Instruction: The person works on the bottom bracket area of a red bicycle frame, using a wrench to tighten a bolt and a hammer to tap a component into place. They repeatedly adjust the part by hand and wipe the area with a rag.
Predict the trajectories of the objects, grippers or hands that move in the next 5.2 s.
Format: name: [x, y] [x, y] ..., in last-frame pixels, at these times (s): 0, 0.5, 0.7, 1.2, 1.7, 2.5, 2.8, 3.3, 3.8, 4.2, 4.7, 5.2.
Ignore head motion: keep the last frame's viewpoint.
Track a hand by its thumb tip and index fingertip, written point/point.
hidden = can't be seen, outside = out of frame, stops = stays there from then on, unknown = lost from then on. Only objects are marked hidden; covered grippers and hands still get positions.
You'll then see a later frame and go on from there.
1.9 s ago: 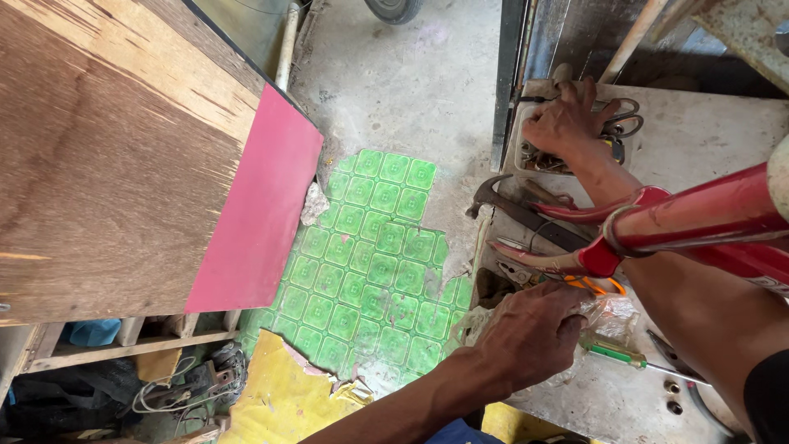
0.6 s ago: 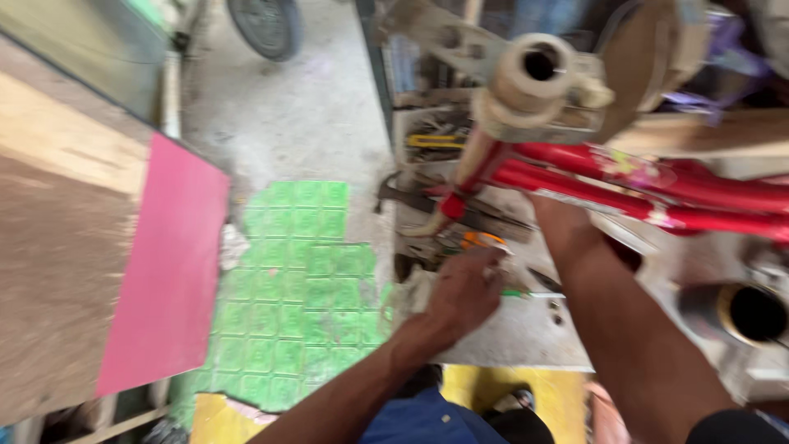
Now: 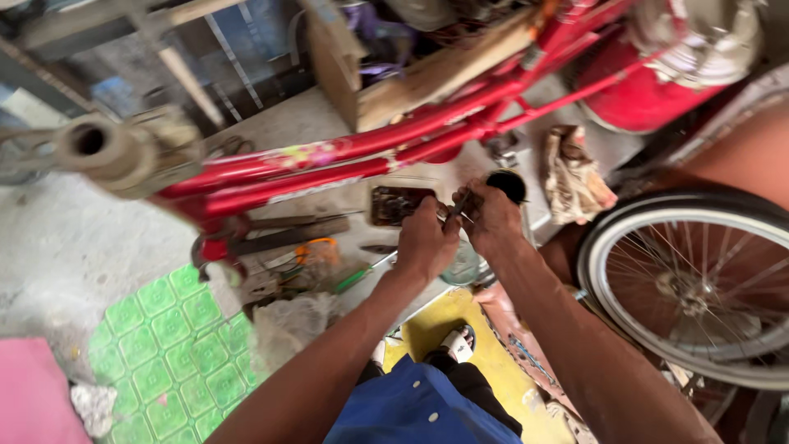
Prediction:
claw hammer: [269, 241] [269, 241] [269, 241] [269, 241] [269, 241] [269, 241] [269, 241] [269, 241] [269, 241] [269, 241] [266, 248] [312, 235]
dark metal socket tool: [461, 205] [478, 199] [475, 192] [465, 182] [464, 183] [474, 191] [478, 189] [398, 212] [338, 240] [331, 258] [324, 259] [342, 249]
thin metal pin: [446, 210] [477, 212] [438, 202] hidden hidden hidden hidden [384, 175] [360, 210] [340, 240] [333, 244] [348, 224]
left hand: [455, 216]/[444, 216] [466, 196]/[466, 204] [449, 159]/[446, 173] [461, 145]/[464, 153] [466, 149]/[470, 162] [472, 162]/[472, 175] [485, 161]/[482, 172] [390, 185]/[394, 195] [350, 223]/[341, 224] [340, 240]/[337, 247] [335, 243]/[332, 248] [351, 232]/[349, 237]
right hand: [474, 184]/[471, 185] [485, 175]/[479, 180] [481, 171]/[475, 178] [474, 167]/[470, 179] [469, 169]/[464, 176] [483, 165]/[475, 177] [490, 162]/[484, 176] [416, 205]/[417, 201] [334, 238]/[320, 216] [321, 231]/[306, 203] [318, 244]/[313, 230] [360, 237]/[363, 235]

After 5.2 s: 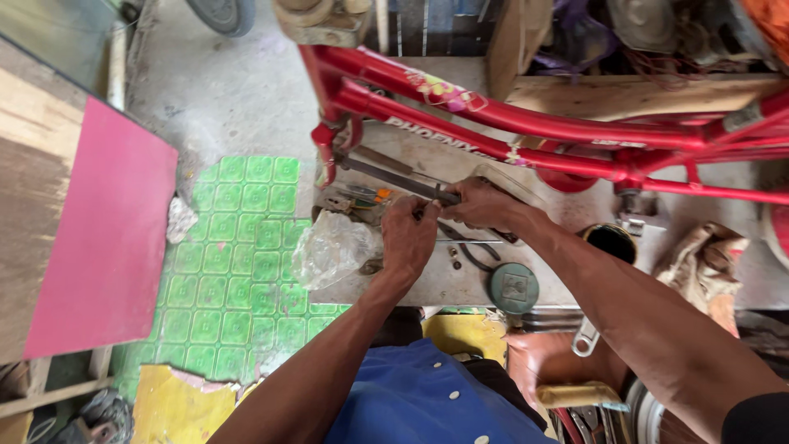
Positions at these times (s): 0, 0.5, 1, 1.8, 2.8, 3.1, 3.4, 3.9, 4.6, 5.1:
claw hammer: [401, 183] [506, 246] [625, 328] [648, 292] [583, 309] [582, 311] [583, 300] [587, 298] [581, 295] [580, 292]
dark metal socket tool: [418, 212] [485, 209] [560, 219] [559, 222] [566, 217] [571, 219] stops
thin metal pin: [436, 194] [514, 192] [590, 190] hidden hidden hidden hidden hidden hidden hidden
left hand: [435, 202]/[430, 206] [512, 201]/[503, 207] [585, 200]/[579, 211] [583, 203]/[578, 211] [589, 200]/[585, 207] [593, 201]/[587, 206] stops
right hand: [439, 213]/[443, 213] [516, 296]/[519, 295] [568, 397]/[583, 398] [582, 320]/[584, 323] [542, 341]/[547, 355] [550, 347]/[568, 346] [552, 340]/[575, 349] [568, 341]/[585, 348] [566, 339]/[588, 350] [572, 336]/[590, 346]

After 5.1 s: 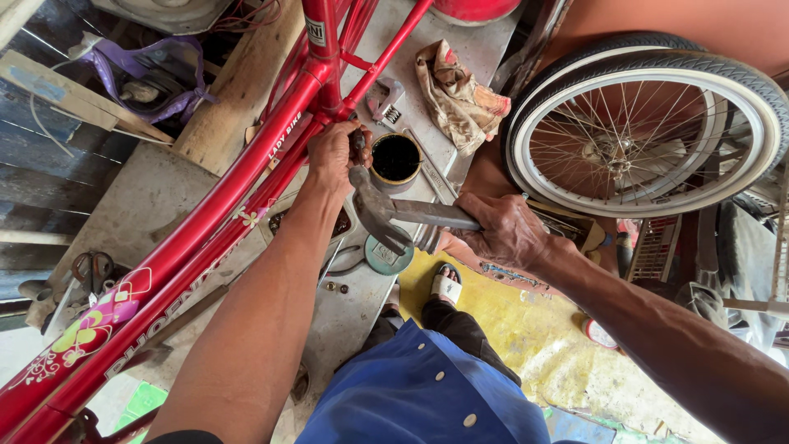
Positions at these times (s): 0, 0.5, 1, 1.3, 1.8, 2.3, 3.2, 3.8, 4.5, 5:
claw hammer: [415, 211] [416, 202] [411, 208] [411, 202] [472, 126] [444, 93] [447, 106] stops
left hand: [357, 121]/[359, 128] [355, 121]/[359, 128] [357, 120]/[361, 128] [355, 122]/[359, 128] [361, 130]/[366, 140] [357, 144]/[361, 153] [334, 134]/[328, 138] [337, 136]/[328, 135] [342, 138]/[336, 140] [340, 149]/[331, 153]
right hand: [450, 227]/[465, 216] [450, 222]/[463, 215] [450, 226]/[464, 214] [451, 222]/[463, 213] [472, 159]/[494, 161] [441, 114]/[458, 95] [360, 139]/[366, 135] [359, 141]/[365, 141] [361, 142]/[364, 146] [356, 134]/[349, 148]

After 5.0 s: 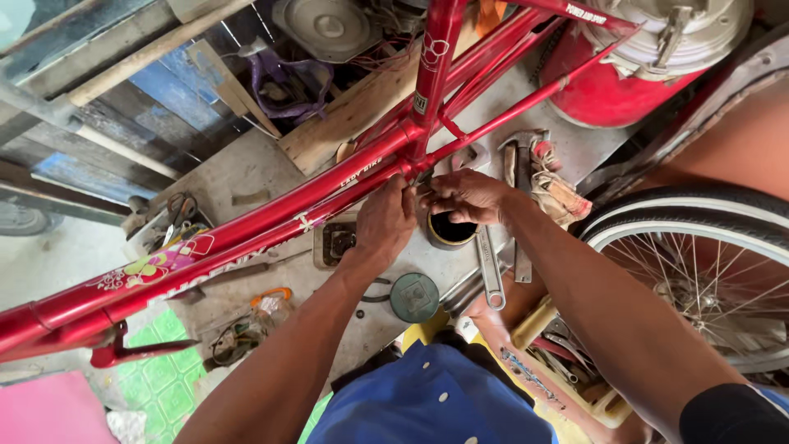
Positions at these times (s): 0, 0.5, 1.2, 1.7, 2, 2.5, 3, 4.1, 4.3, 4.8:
left hand: [412, 188]/[403, 189] [411, 197]/[404, 199] [410, 199]/[402, 203] [414, 199]/[405, 207] [410, 203]/[402, 208] [411, 200]/[406, 203] [406, 199]/[402, 200] [416, 198]/[406, 199] [425, 191]/[415, 202] [421, 186]/[410, 189]

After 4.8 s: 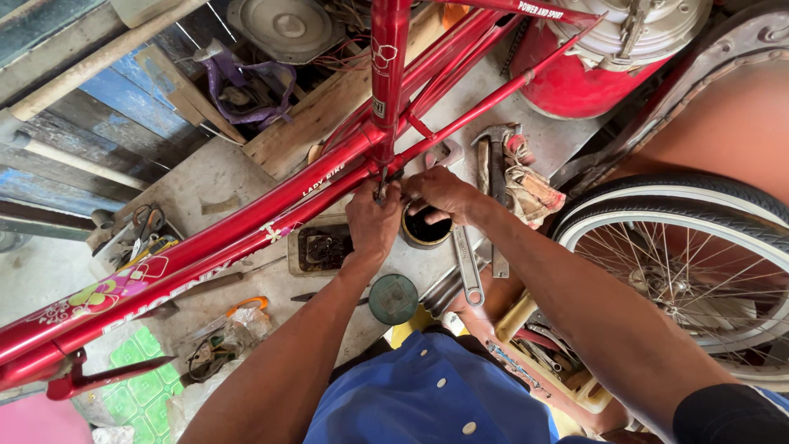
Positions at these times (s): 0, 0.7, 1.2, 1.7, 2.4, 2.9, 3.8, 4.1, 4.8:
thin metal pin: [381, 183] [382, 183] [381, 185] [381, 186] [381, 186] [379, 188] [381, 188] [382, 189] [386, 221]
left hand: [397, 184]/[386, 187] [391, 187]/[384, 191] [389, 188]/[382, 191] [388, 189]/[381, 189] [387, 191]/[381, 198] [384, 192]/[378, 191] [384, 191]/[381, 193] [379, 197]/[382, 202] [384, 227]/[383, 231]

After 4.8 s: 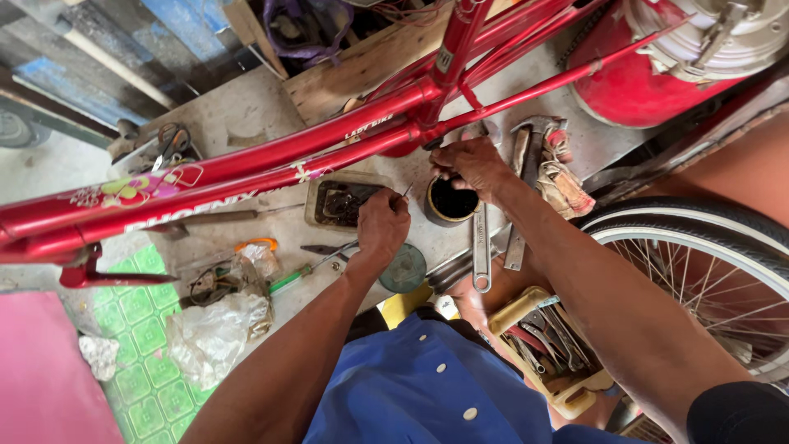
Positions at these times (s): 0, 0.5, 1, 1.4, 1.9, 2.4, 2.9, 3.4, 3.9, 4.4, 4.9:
dark metal socket tool: [438, 158] [441, 156] [450, 147] [446, 156] [454, 153] [479, 161] [478, 170] [466, 175] hidden hidden hidden
thin metal pin: [406, 192] [380, 209] [334, 225] [304, 217] [307, 209] hidden hidden hidden hidden hidden hidden
left hand: [402, 198]/[400, 201] [375, 222]/[372, 217] [336, 235]/[330, 232] [312, 227]/[300, 224] [317, 225]/[293, 217] [451, 148]/[444, 162] [432, 151]/[437, 152] [435, 149]/[430, 157] [433, 151]/[426, 158] [427, 152]/[429, 155] [432, 153]/[427, 162]
right hand: [432, 155]/[432, 161] [434, 151]/[435, 158] [434, 156]/[451, 158] [448, 152]/[439, 165] [442, 161]/[454, 160] [463, 164]/[469, 156] [468, 175]/[463, 173] [453, 176]/[450, 175] [489, 179]/[488, 175] [498, 231]/[535, 210] [499, 189]/[509, 193]

